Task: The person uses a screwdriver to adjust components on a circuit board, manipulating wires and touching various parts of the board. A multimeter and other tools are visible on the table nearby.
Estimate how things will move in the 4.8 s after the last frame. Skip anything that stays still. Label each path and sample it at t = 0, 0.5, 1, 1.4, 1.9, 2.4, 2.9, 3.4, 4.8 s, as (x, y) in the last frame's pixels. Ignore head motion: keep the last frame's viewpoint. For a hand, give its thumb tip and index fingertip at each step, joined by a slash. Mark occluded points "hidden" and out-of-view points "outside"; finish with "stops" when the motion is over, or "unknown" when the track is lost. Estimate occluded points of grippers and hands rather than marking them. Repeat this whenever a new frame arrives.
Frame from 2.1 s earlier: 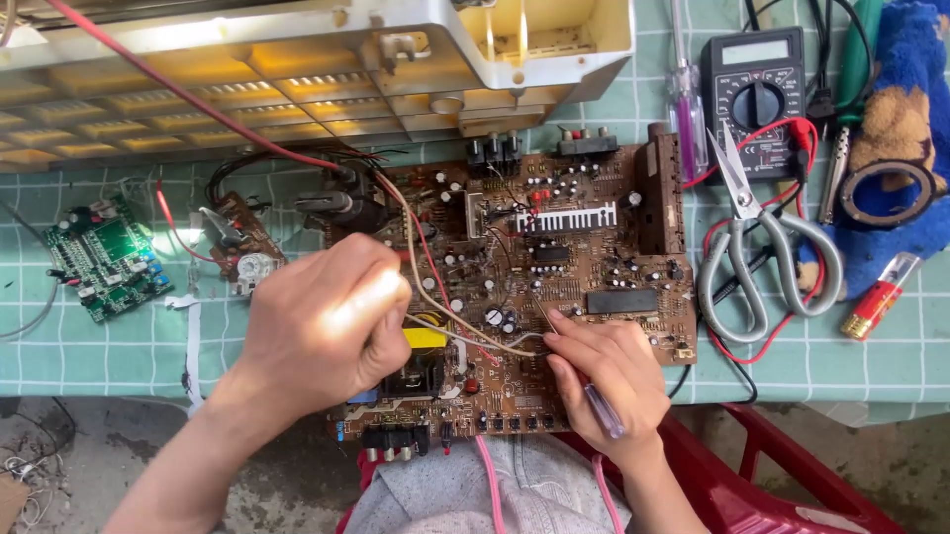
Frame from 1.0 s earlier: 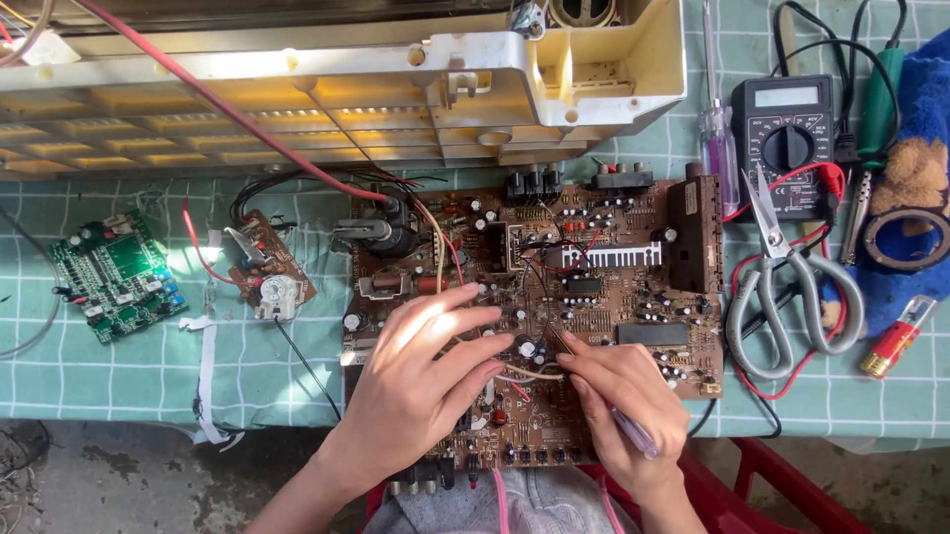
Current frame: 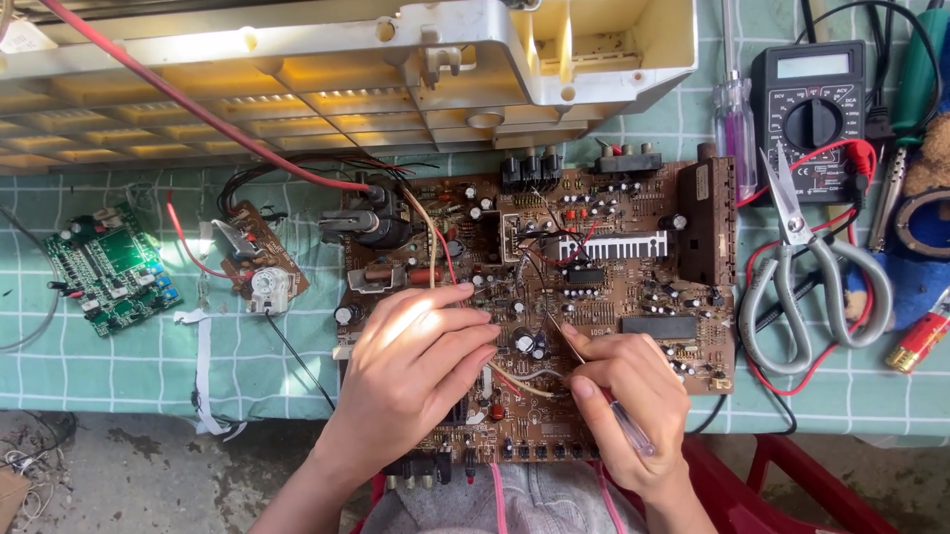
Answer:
small screwdriver with clear purple handle and red collar: (598, 383) (565, 397) (557, 383) (555, 380) (549, 375) (547, 373) (547, 372) (548, 376) (586, 382)
left hand: (493, 351)/(495, 333) (522, 408)/(502, 348) (515, 397)/(488, 359) stops
right hand: (580, 381)/(573, 388) (562, 403)/(544, 372) (548, 410)/(538, 381) (542, 412)/(534, 375) (540, 406)/(527, 367) (529, 402)/(520, 361) (528, 398)/(518, 358) (522, 407)/(514, 361) (593, 380)/(571, 381)

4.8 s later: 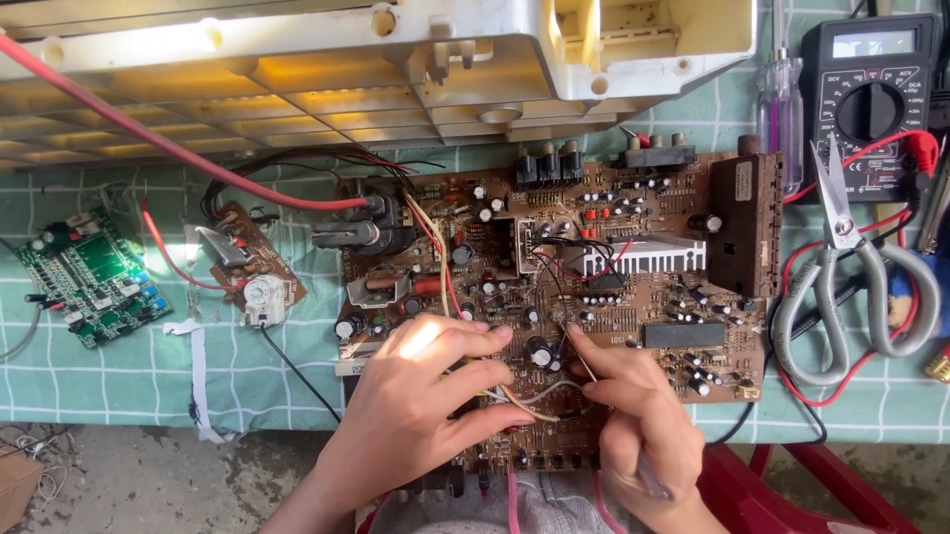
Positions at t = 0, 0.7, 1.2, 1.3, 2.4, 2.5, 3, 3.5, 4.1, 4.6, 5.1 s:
small screwdriver with clear purple handle and red collar: (610, 403) (626, 400) (595, 399) (595, 398) (586, 394) (586, 394) (583, 392) (611, 380) (613, 383) (618, 374) (620, 369)
right hand: (619, 403)/(593, 399) (629, 422)/(632, 398) (595, 394)/(583, 369) (595, 394)/(581, 369) (585, 388)/(572, 360) (582, 387)/(572, 361) (583, 383)/(574, 359) (599, 375)/(606, 350) (609, 386)/(602, 355) (615, 359)/(602, 337) (622, 355)/(611, 338)

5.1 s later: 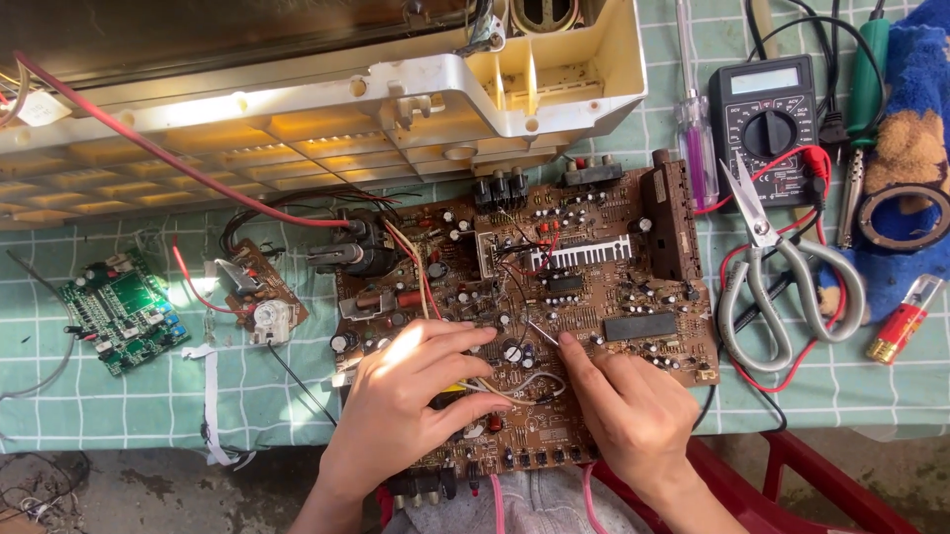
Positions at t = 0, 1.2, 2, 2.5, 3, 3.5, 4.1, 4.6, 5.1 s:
right hand: (582, 352)/(569, 336) (595, 386)/(550, 328) (589, 391)/(545, 313) (556, 379)/(538, 318) (572, 388)/(551, 310) (560, 386)/(541, 314) (551, 391)/(542, 317) (549, 380)/(535, 317) (545, 380)/(538, 319)

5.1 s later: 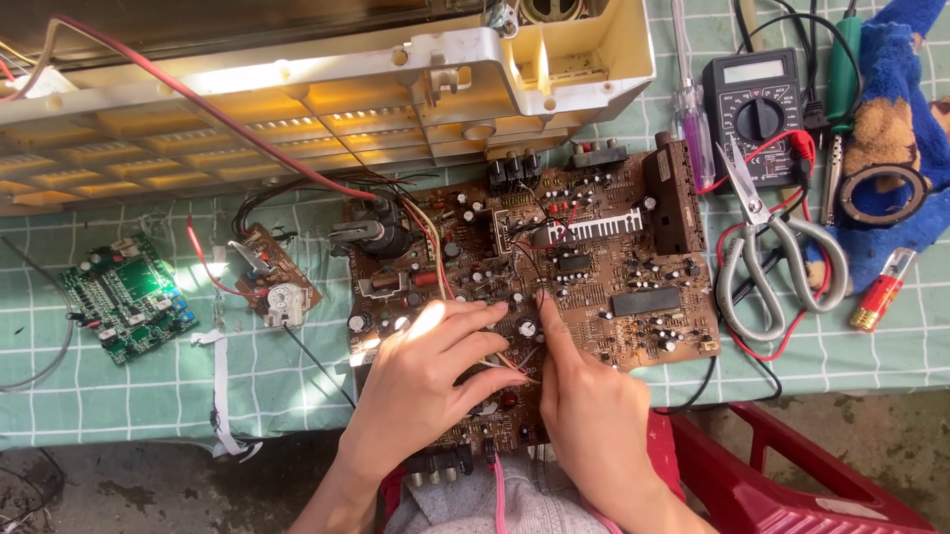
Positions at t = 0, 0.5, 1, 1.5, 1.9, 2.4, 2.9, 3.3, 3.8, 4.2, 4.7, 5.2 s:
small screwdriver with clear purple handle and red collar: hidden (576, 353) (576, 360) (579, 362) (632, 371) (584, 321) (573, 323) (586, 317) (585, 312) (571, 312) (570, 314) (582, 319)
right hand: (555, 356)/(548, 296) (566, 345)/(561, 326) (567, 346)/(555, 325) (570, 347)/(559, 335) (611, 351)/(606, 303) (564, 311)/(553, 289) (549, 304)/(554, 287) (552, 303)/(558, 290) (552, 305)/(559, 286) (561, 294)/(555, 285) (576, 300)/(563, 298) (532, 304)/(552, 295)

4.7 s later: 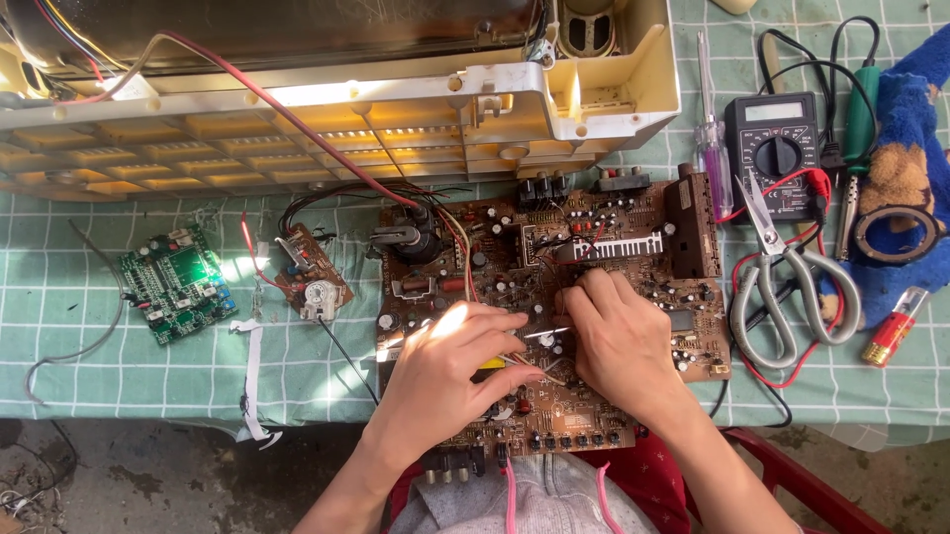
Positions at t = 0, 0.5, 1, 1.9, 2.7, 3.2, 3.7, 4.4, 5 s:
small screwdriver with clear purple handle and red collar: (585, 328) (597, 332) (592, 328) (606, 333) (598, 331) (602, 330) (593, 321) (592, 330) (608, 345)
right hand: (592, 314)/(579, 311) (550, 314)/(570, 306) (554, 312)/(570, 304) (565, 320)/(569, 307) (570, 322)/(569, 307) (568, 320)/(569, 308) (572, 321)/(576, 303) (575, 329)/(574, 312) (576, 315)/(585, 315)

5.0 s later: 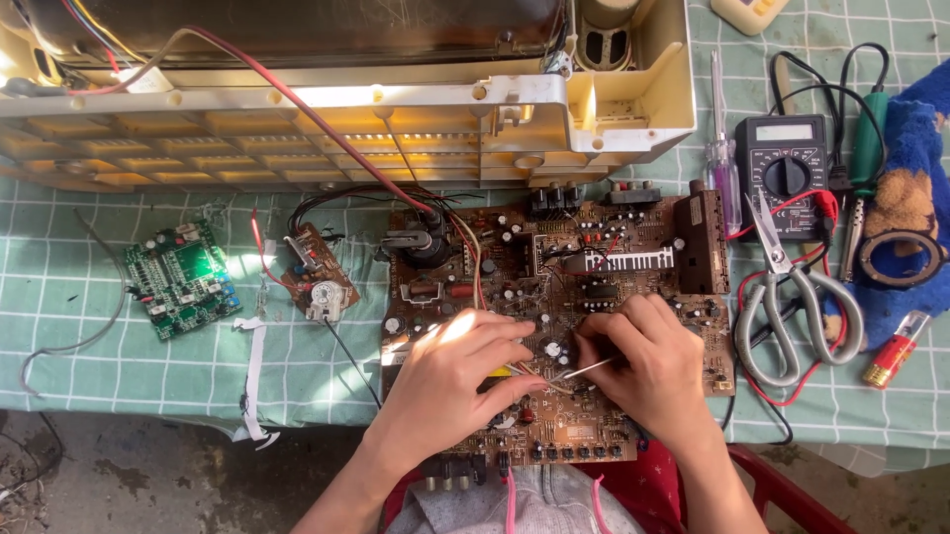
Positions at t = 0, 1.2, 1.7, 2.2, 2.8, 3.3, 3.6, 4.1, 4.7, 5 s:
small screwdriver with clear purple handle and red collar: (615, 357) (645, 353) (621, 527) (694, 480) (692, 443) (697, 438) (696, 427) (681, 414) (698, 435) (710, 393)
bundle of cream, red and grey wires: (479, 307) (479, 308) (494, 324) (494, 324) (494, 324) (473, 337) (439, 343) (436, 323) (444, 306) (446, 300)
left hand: (543, 386)/(529, 360) (541, 385)/(528, 363) (572, 493)/(589, 476) (456, 401)/(466, 386) (423, 373)/(452, 355) (583, 455)/(560, 412) (502, 422)/(500, 390) (531, 369)/(539, 334) (541, 373)/(546, 364) (545, 369)/(547, 363)
right hand: (584, 326)/(592, 326) (610, 302)/(621, 298) (587, 469)/(586, 444) (645, 427)/(630, 415) (639, 411)/(622, 403) (656, 408)/(635, 400) (670, 405)/(642, 385) (675, 405)/(685, 370) (691, 437)/(687, 375) (714, 404)/(677, 388)

